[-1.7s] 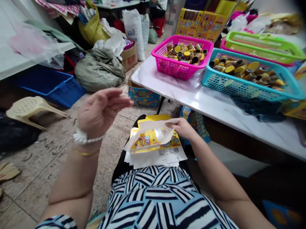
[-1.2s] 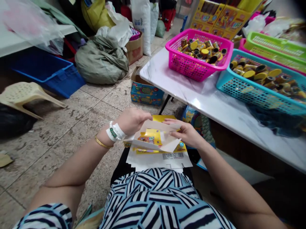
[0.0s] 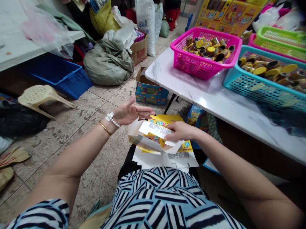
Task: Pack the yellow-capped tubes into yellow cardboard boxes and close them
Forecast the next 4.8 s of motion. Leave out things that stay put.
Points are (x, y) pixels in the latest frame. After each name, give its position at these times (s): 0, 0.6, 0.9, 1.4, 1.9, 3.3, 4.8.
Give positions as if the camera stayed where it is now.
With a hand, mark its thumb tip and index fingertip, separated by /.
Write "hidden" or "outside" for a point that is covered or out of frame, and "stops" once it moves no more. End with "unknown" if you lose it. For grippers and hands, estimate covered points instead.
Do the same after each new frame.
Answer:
yellow cardboard box: (154, 135) (152, 138) (153, 138) (155, 141) (155, 138) (154, 135) (151, 135)
left hand: (144, 106)/(153, 114) (149, 128)/(148, 124) (145, 127)/(145, 121) (147, 133)/(147, 126) (151, 129)/(147, 125) (146, 131)/(141, 126) (147, 135)/(144, 125)
right hand: (165, 138)/(165, 136) (160, 134)/(163, 135) (160, 132)/(162, 135) (188, 137)/(173, 127) (164, 144)/(176, 120) unknown

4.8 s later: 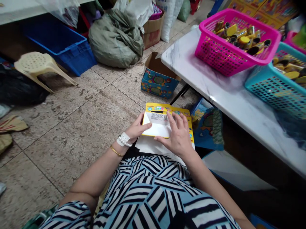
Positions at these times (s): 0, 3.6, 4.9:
yellow cardboard box: hidden (170, 133) (164, 131)
left hand: (154, 124)/(150, 114) (160, 147)/(160, 139) (159, 125)/(158, 115)
right hand: (156, 138)/(167, 113) (183, 118)/(189, 114) (174, 121)/(179, 108)

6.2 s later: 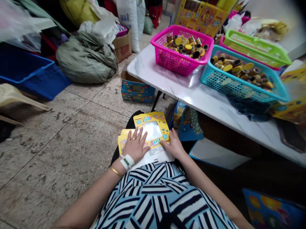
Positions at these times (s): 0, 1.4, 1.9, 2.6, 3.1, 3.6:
yellow cardboard box: (149, 135) (151, 119) (144, 129) (155, 145) (151, 134) (155, 141)

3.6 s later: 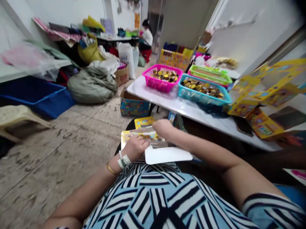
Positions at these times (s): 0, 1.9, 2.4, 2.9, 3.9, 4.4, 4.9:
yellow cardboard box: (151, 143) hidden (140, 127) (145, 134) (145, 135) (143, 133) (145, 136)

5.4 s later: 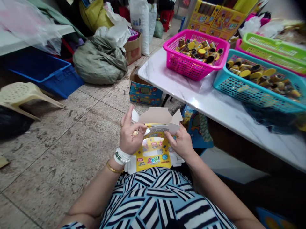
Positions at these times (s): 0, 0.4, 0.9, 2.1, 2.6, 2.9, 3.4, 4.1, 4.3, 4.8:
yellow cardboard box: (155, 129) (158, 128) (157, 128) (157, 129) (159, 130) (160, 129) (162, 131) (160, 130) (159, 131) (158, 132)
left hand: (148, 129)/(147, 129) (145, 132)/(148, 135) (148, 131)/(149, 130) (145, 128)/(133, 113) (139, 133)/(137, 121) (139, 134)/(141, 121) (146, 130)/(149, 125) (149, 126)/(149, 118) (151, 124)/(150, 119) (149, 126)/(149, 120)
right hand: (167, 133)/(166, 130) (173, 132)/(168, 132) (153, 146)/(154, 129) (152, 143)/(146, 131) (151, 145)/(147, 130) (149, 140)/(145, 129) (151, 142)/(147, 132) (153, 134)/(158, 115) (156, 137)/(159, 120) (158, 147)/(151, 137)

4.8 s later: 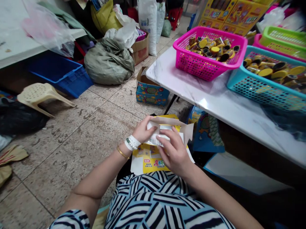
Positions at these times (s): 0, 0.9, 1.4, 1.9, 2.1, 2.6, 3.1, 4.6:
left hand: (156, 127)/(156, 120) (157, 125)/(156, 120) (155, 125)/(156, 118) (153, 126)/(157, 120) (152, 127)/(156, 118) (159, 131)/(153, 117) (160, 128)/(155, 116) (168, 138)/(161, 137)
right hand: (166, 150)/(159, 139) (172, 140)/(179, 115) (174, 126)/(168, 127) (164, 136)/(162, 120) (165, 131)/(164, 123) (164, 129)/(164, 119) (168, 136)/(167, 118) (170, 129)/(168, 124)

